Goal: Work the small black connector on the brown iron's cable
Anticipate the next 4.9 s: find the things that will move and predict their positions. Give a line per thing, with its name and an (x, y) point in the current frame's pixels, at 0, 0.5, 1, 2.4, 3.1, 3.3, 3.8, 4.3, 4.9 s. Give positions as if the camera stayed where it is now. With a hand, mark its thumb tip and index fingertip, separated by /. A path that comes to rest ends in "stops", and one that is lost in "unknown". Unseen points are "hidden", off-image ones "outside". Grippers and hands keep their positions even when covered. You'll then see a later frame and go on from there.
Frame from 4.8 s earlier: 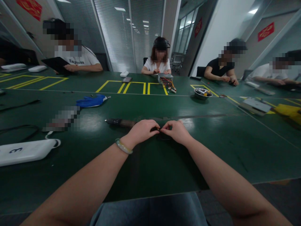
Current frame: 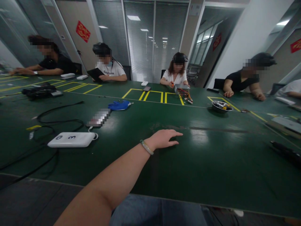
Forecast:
brown curling iron with black cable: hidden hidden (219, 130) (156, 131) stops
left hand: (179, 143)/(184, 134) (179, 144)/(184, 135) (178, 141)/(183, 128) (175, 140)/(178, 135) (178, 140)/(180, 139) stops

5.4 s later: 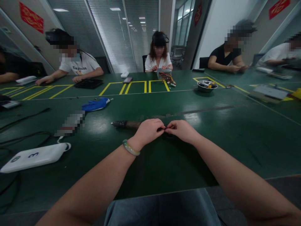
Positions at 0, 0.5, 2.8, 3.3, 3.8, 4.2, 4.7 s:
brown curling iron with black cable: (138, 126) (138, 126) hidden hidden (245, 117) (194, 109) (141, 116)
left hand: (164, 131)/(165, 129) (164, 131)/(166, 128) (165, 135)/(171, 124) (165, 135)/(171, 124) (166, 132)/(171, 120) (162, 122)/(162, 110) (148, 113)/(150, 106)

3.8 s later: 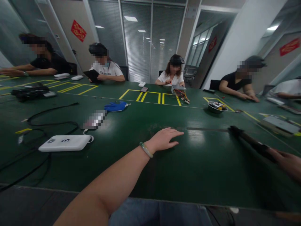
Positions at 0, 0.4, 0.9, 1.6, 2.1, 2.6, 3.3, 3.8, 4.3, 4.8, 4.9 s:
brown curling iron with black cable: (254, 144) (205, 127) (157, 125) (155, 127) (154, 129) stops
left hand: (178, 143)/(184, 133) (176, 134)/(177, 123) (164, 123)/(166, 117) (169, 129)/(164, 126) (170, 145)/(169, 133) (173, 145)/(168, 133) (172, 139)/(174, 135) (172, 139)/(175, 136) stops
right hand: (264, 144)/(263, 152) (215, 130)/(213, 130) (168, 134)/(167, 123) (187, 133)/(187, 146) (191, 151)/(194, 149) (193, 142)/(195, 144) (192, 148)/(190, 146) (182, 146)/(183, 146) (179, 140)/(180, 141) (178, 139)/(178, 138) (179, 139)/(177, 138)

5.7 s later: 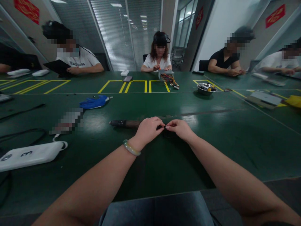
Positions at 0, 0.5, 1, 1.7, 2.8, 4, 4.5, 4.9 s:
left hand: (163, 129)/(164, 127) (162, 128)/(163, 126) (162, 129)/(163, 127) (163, 129)/(164, 126) (166, 133)/(172, 124) (166, 134)/(172, 123) (166, 134)/(172, 123) (165, 127)/(166, 113)

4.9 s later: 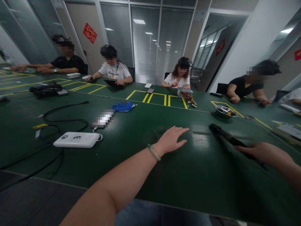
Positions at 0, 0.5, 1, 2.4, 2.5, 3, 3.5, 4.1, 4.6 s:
brown curling iron with black cable: hidden (163, 130) (162, 130) (157, 134) (157, 133) (158, 133) (157, 133) stops
left hand: (186, 141)/(189, 129) (177, 129)/(178, 120) (180, 137)/(181, 132) (178, 142)/(179, 138) (179, 142)/(179, 139) (178, 142)/(178, 138) (178, 142)/(178, 139) (179, 142)/(180, 140) (179, 142)/(180, 141)

